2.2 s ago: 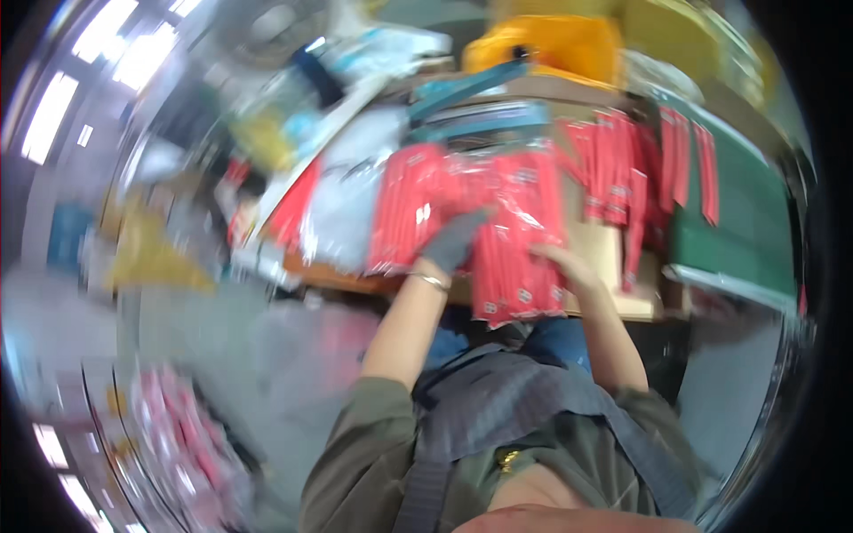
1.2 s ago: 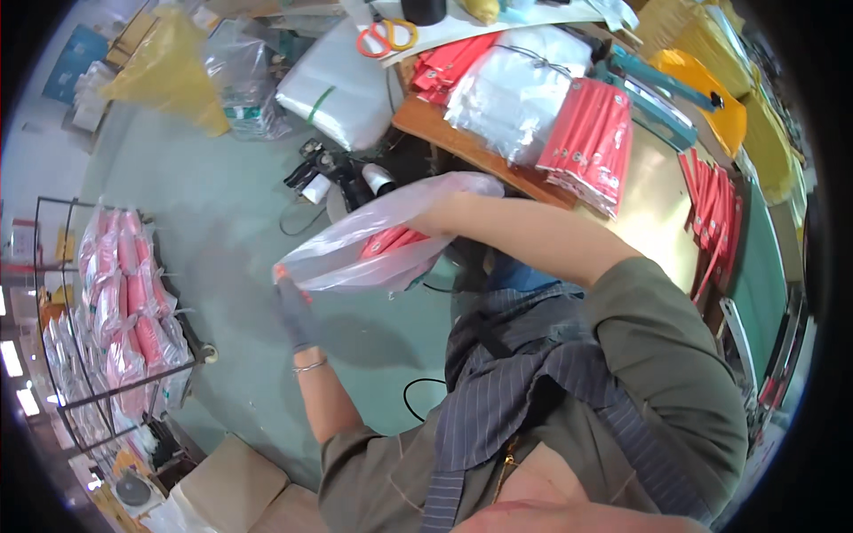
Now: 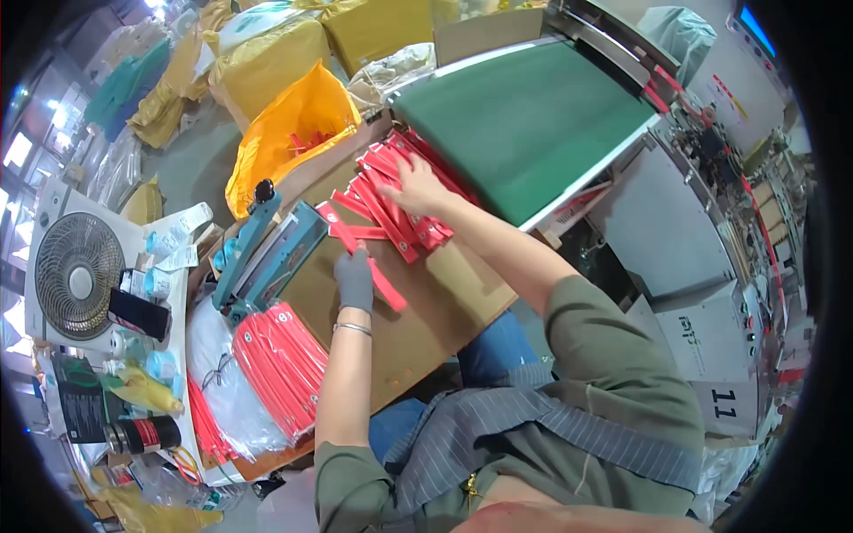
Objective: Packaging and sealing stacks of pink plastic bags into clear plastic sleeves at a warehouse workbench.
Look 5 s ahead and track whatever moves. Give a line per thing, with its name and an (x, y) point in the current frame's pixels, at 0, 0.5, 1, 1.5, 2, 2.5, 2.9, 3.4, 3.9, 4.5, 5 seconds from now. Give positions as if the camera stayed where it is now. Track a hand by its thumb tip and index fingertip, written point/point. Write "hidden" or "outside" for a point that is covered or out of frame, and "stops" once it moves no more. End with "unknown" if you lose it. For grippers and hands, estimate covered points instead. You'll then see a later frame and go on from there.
bundle of pink strips: (403, 200) (387, 220) (369, 257) (334, 280) (393, 390) (404, 411) (425, 402) (425, 405) (378, 299) (392, 392) (326, 290)
clear plastic sleeve: hidden hidden hidden hidden hidden (237, 405) (321, 373) (372, 330) (371, 290) (375, 388) (332, 298)
left hand: (359, 241)/(362, 250) (348, 210)/(360, 225) (344, 233)/(357, 236) (364, 317)/(316, 269) (366, 398)/(389, 360) (206, 383)/(215, 389) (273, 368)/(294, 374) (384, 402)/(393, 405) (363, 316)/(388, 299) (420, 423)/(400, 430) (271, 320)/(284, 328)
right hand: (387, 185)/(409, 156) (375, 184)/(412, 168) (345, 235)/(356, 237) (345, 318)/(318, 237) (330, 367)/(314, 354) (340, 368)/(333, 369) (371, 349)/(354, 344) (417, 371)/(397, 344) (388, 302)/(381, 284) (443, 409)/(439, 383) (349, 257)/(359, 252)

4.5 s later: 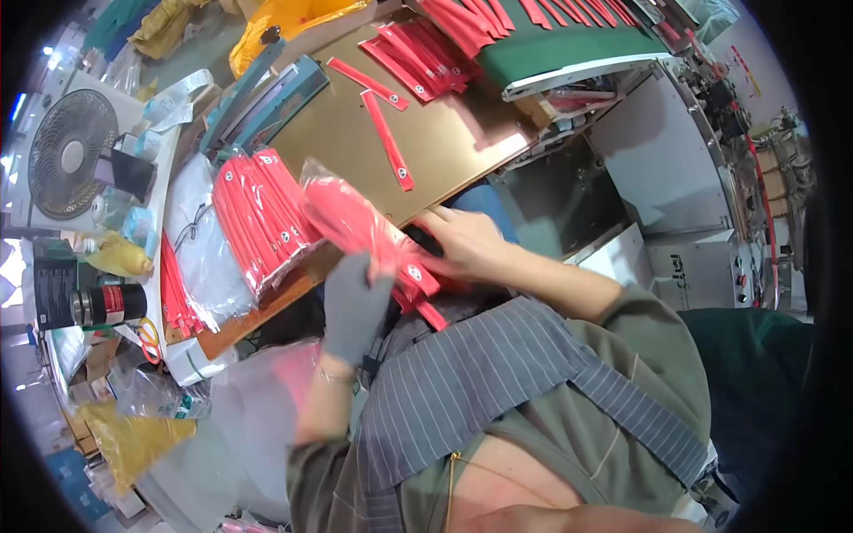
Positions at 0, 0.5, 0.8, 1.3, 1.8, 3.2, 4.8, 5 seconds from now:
large translucent plastic bag: (267, 400) (267, 400) (267, 400) (267, 400) (267, 400) (267, 400) (298, 430) (298, 423)
bundle of pink strips: (371, 240) (318, 98) (304, 106) (320, 124) (295, 145) (310, 167) (177, 449) (293, 426)
clear plastic sleeve: (353, 224) (323, 102) (304, 106) (320, 124) (292, 134) (305, 161) (177, 449) (293, 426)
left hand: (396, 268)/(374, 277) (258, 123)/(269, 134) (239, 120)/(250, 127) (247, 110)/(256, 105) (273, 125)/(263, 104) (282, 149)/(276, 155) (292, 456)/(287, 456) (331, 466)/(326, 472)
right hand: (423, 261)/(422, 231) (347, 59)/(357, 62) (341, 43)/(351, 51) (360, 46)/(363, 48) (282, 69)/(300, 76) (318, 147)/(318, 132) (199, 441)/(166, 415) (294, 399)/(269, 416)

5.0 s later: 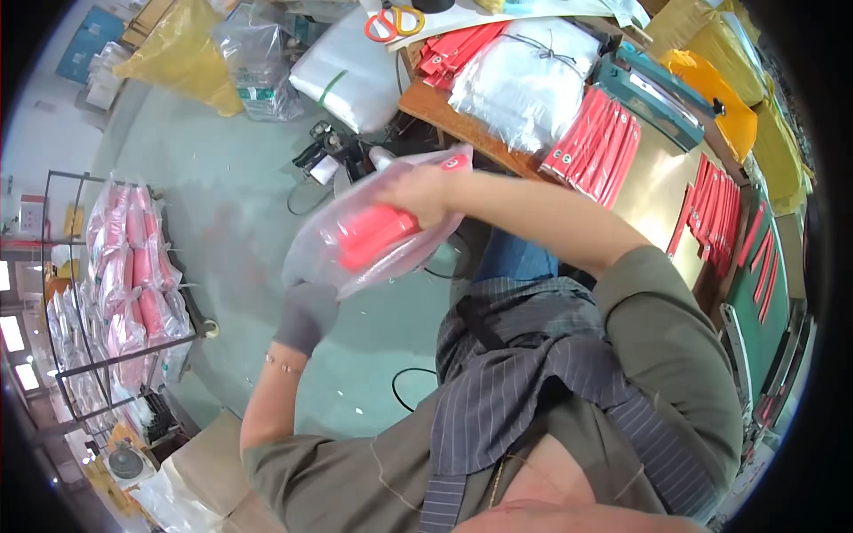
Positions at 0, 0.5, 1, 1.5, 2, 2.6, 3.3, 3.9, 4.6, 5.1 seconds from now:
large translucent plastic bag: (367, 233) (386, 207) (407, 181) stops
bundle of pink strips: (713, 213) (713, 213) (703, 201) (689, 203) (674, 194) (691, 186) (653, 221) (604, 261) (606, 270) (598, 283)
clear plastic sleeve: hidden hidden hidden hidden hidden hidden hidden (512, 78) (692, 180) (651, 255)
left hand: (345, 297)/(333, 295) (322, 284)/(317, 274) (566, 210)/(566, 193) (666, 210)/(657, 188) (696, 159)/(684, 172) (709, 209)/(711, 168) (682, 236)/(691, 202) (513, 54)/(499, 58) (699, 185)/(676, 180) (632, 266)/(609, 265)
right hand: (415, 222)/(370, 199) (387, 133)/(389, 108) (729, 184)/(739, 192) (718, 197)/(735, 211) (711, 177)/(703, 198) (725, 210)/(743, 173) (702, 192)/(708, 167) (658, 194)/(647, 185) (690, 208)/(676, 178) (645, 289)/(637, 264)

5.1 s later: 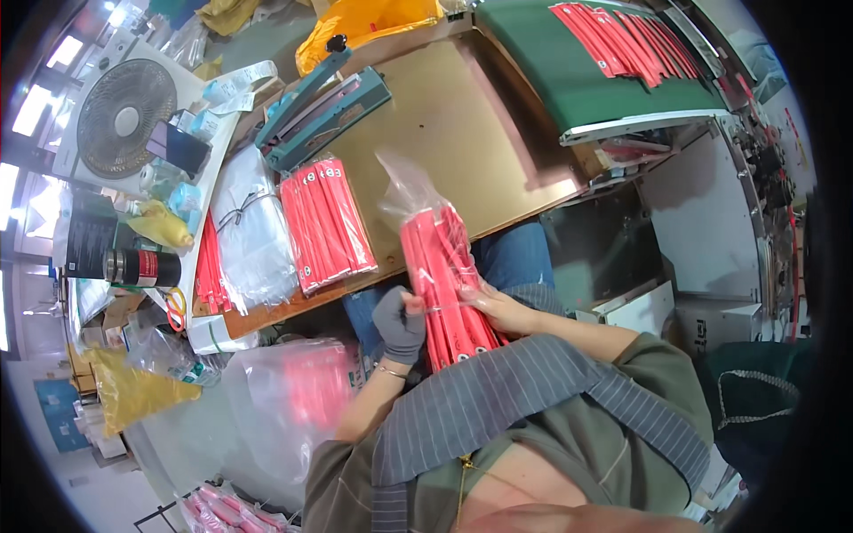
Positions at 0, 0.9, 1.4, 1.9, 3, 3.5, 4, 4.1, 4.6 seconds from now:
bundle of pink strips: (446, 286) (391, 159) (367, 132) (385, 137) (353, 167) (359, 171) (371, 200) (360, 202) (334, 272)
clear plastic sleeve: (429, 240) (391, 159) (367, 132) (385, 137) (349, 160) (359, 169) (370, 197) (359, 199) (334, 272)
sealed pack of pink strips: (327, 224) (327, 224) (327, 224) (327, 224) (327, 224) (327, 224) (318, 218) (314, 223) (333, 281)
left hand: (410, 284)/(407, 295) (361, 145)/(356, 144) (296, 124)/(300, 132) (307, 122)/(312, 122) (329, 144)/(330, 142) (332, 149)/(335, 151) (315, 203)/(303, 206) (304, 224)/(292, 225) (308, 291)/(317, 277)
right hand: (451, 272)/(439, 249) (400, 126)/(412, 124) (388, 91)/(389, 81) (428, 64)/(418, 64) (311, 52)/(324, 50) (342, 64)/(353, 64) (375, 205)/(374, 188) (364, 201)/(364, 188) (353, 264)/(353, 254)

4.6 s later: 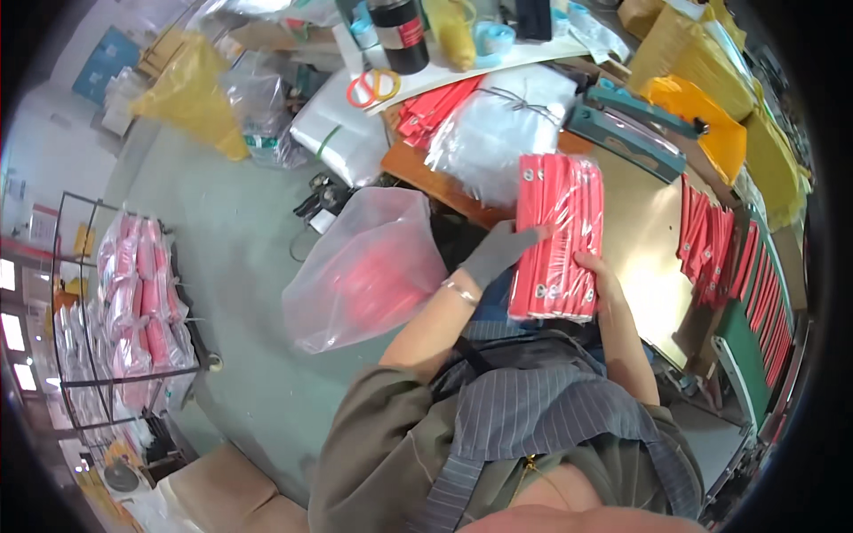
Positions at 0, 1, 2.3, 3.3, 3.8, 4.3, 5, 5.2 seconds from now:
large translucent plastic bag: (367, 270) (365, 271) hidden (439, 251) stops
bundle of pink strips: (557, 237) (365, 250) hidden hidden hidden hidden hidden hidden
clear plastic sleeve: (557, 237) (365, 250) hidden hidden hidden hidden hidden hidden
bundle of pink strips: (706, 243) (706, 243) (706, 243) (678, 241) (705, 192) (683, 213) (613, 300) (613, 305)
sealed pack of pink strips: (553, 243) (372, 260) hidden hidden hidden hidden hidden hidden
left hand: (541, 229)/(542, 224) (304, 339)/(298, 337) (679, 203)/(665, 195) (687, 212)/(675, 212) (706, 215)/(697, 186) (672, 248)/(679, 201) (613, 264)/(614, 276) (529, 151)/(521, 148)
right hand: (577, 251)/(568, 239) (414, 217)/(407, 201) (747, 257)/(757, 267) (711, 222)/(709, 251) (709, 209)/(712, 193) (681, 227)/(711, 183) (641, 235)/(625, 224) (635, 238)/(624, 236)

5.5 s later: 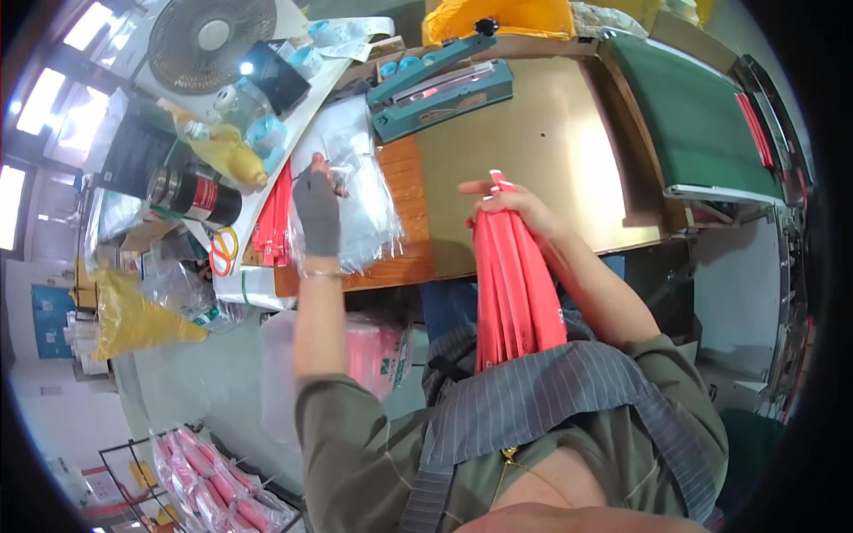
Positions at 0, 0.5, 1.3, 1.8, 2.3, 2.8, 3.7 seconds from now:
bundle of pink strips: (514, 280) (526, 286) (552, 234) (550, 116) (549, 124) (520, 134) (455, 157)
clear plastic sleeve: (346, 193) (471, 170) (551, 217) (544, 110) (550, 124) (520, 134) (455, 156)
teal heat sealer: (440, 91) (440, 91) (440, 91) (440, 91) (440, 91) (440, 91) (421, 104)
left hand: (323, 168)/(331, 185) (453, 144)/(452, 164) (540, 226)/(515, 232) (422, 71)/(422, 79) (485, 86)/(481, 104) (499, 77)/(503, 83) (435, 127)/(432, 125)
right hand: (482, 206)/(467, 206) (507, 195)/(486, 179) (570, 199)/(583, 199) (591, 72)/(588, 70) (596, 78)/(589, 77) (556, 64)/(562, 53) (463, 46)/(474, 51)

